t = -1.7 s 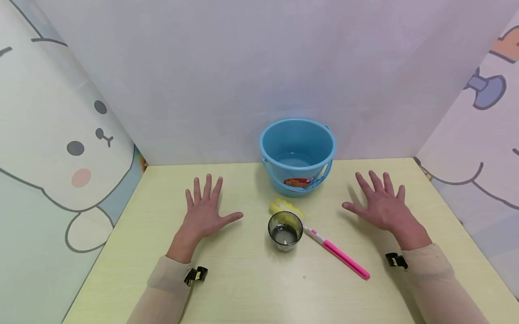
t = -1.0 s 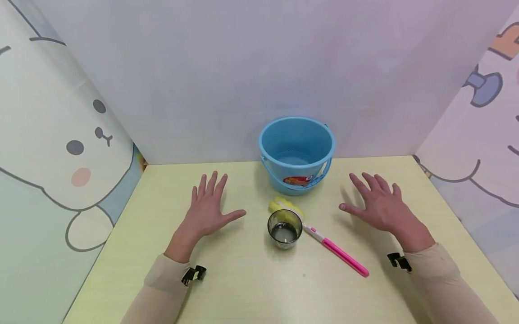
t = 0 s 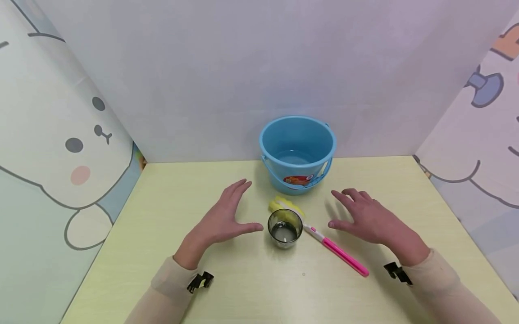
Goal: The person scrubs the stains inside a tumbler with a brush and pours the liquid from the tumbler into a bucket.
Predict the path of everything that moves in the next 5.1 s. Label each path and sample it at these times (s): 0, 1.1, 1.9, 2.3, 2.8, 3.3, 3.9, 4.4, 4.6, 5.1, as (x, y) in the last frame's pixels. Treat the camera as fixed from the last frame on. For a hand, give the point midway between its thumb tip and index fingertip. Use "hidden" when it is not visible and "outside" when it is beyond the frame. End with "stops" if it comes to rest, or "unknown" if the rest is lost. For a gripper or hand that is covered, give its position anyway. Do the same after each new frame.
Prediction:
yellow sponge brush with pink handle: (319, 237) (319, 237) (323, 229) (326, 217) (338, 209) (353, 198) (353, 193) (335, 192) (325, 191) (308, 195)
left hand: (256, 206) (285, 230) (285, 232) (285, 232) (285, 231) (286, 231) (288, 228) stops
right hand: (333, 210) (322, 244) (332, 238) (335, 225) (346, 216) (365, 205) (368, 198) (356, 192) (344, 191) (319, 191)

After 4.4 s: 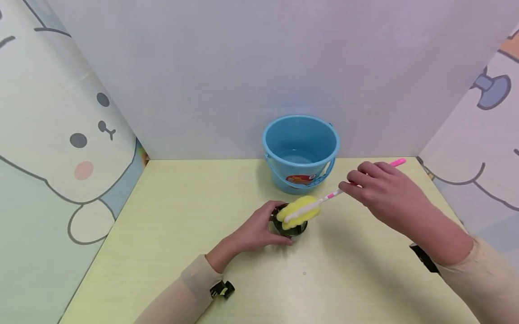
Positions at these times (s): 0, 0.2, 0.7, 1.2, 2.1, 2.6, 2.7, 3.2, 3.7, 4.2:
yellow sponge brush with pink handle: (338, 192) (328, 191) (310, 195) (300, 195) (302, 190) (304, 192) (304, 193) stops
right hand: (359, 193) (347, 191) (322, 191) (309, 190) (307, 188) (312, 192) (312, 194) (306, 195) stops

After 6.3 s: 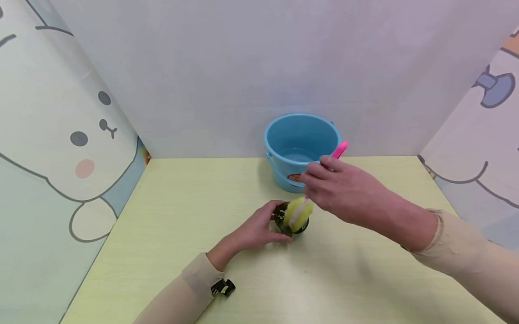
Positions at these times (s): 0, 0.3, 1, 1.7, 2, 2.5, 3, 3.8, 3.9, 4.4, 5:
yellow sponge brush with pink handle: (313, 189) (316, 190) (313, 192) (312, 188) (314, 186) (320, 185) (323, 190) (317, 192) (317, 192) (319, 187) (331, 185)
right hand: (321, 194) (321, 195) (321, 198) (322, 193) (324, 191) (332, 192) (334, 198) (328, 199) (328, 199) (329, 192) (343, 189)

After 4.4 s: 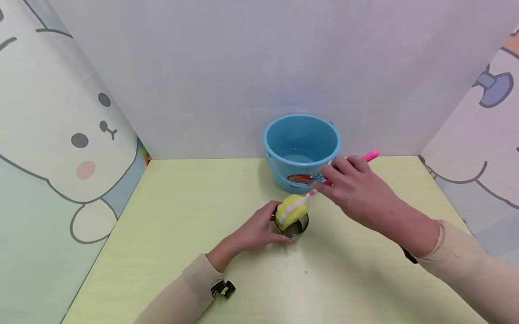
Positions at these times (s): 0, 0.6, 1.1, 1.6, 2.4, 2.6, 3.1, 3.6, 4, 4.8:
yellow sponge brush with pink handle: (319, 188) (330, 186) (335, 192) (329, 197) (323, 192) (325, 191) (337, 192) (349, 194) (355, 197) (360, 204)
right hand: (328, 193) (342, 190) (347, 195) (340, 197) (332, 194) (335, 193) (346, 199) (356, 200) (361, 203) (364, 210)

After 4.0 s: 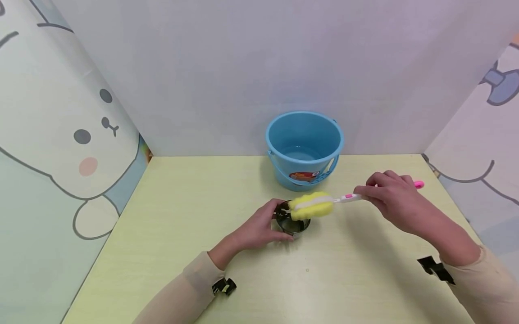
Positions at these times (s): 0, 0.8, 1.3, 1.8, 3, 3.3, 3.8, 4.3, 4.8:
yellow sponge brush with pink handle: (358, 195) (362, 202) (371, 199) (376, 199) (366, 209) (365, 212) (365, 215) stops
right hand: (364, 201) (366, 209) (375, 206) (381, 204) (372, 214) (370, 216) (369, 220) (368, 220) (369, 206)

